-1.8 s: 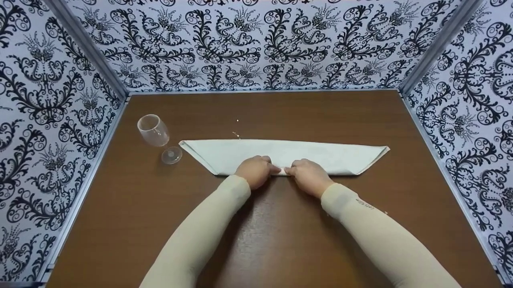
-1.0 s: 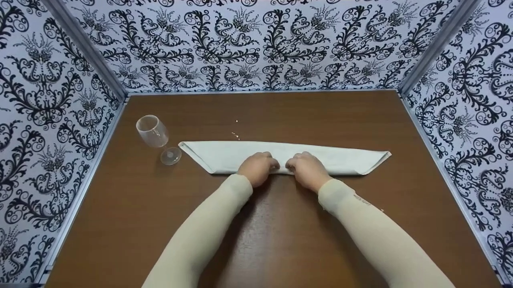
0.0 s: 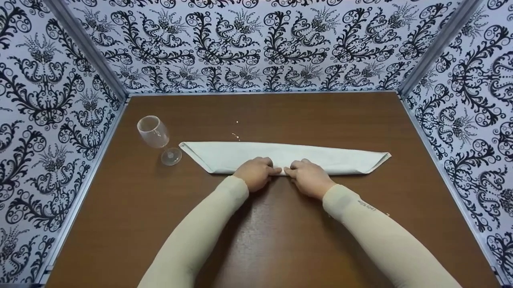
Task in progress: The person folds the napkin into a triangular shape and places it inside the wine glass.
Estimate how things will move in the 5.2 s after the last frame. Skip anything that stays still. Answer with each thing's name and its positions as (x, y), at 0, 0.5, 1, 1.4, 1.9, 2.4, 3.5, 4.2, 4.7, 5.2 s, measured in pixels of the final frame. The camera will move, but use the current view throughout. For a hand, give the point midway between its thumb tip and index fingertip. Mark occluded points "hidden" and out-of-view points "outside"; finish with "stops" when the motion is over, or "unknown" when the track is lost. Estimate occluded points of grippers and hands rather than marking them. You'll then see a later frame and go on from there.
left hand: (279, 176) (279, 174) (277, 177) (277, 182) (276, 173) (274, 175) (273, 179) (273, 171) (271, 170) (276, 174)

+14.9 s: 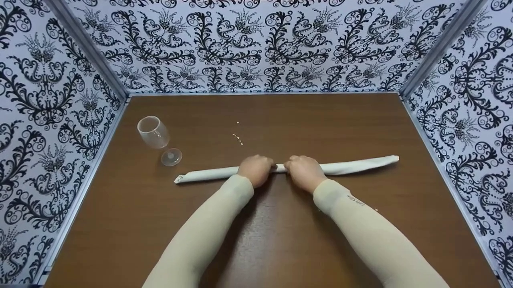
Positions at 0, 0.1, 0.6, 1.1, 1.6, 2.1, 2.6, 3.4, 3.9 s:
right hand: (290, 173) (291, 173) (290, 170) (293, 167) (312, 169) (307, 169) (307, 171) (304, 174) (303, 175)

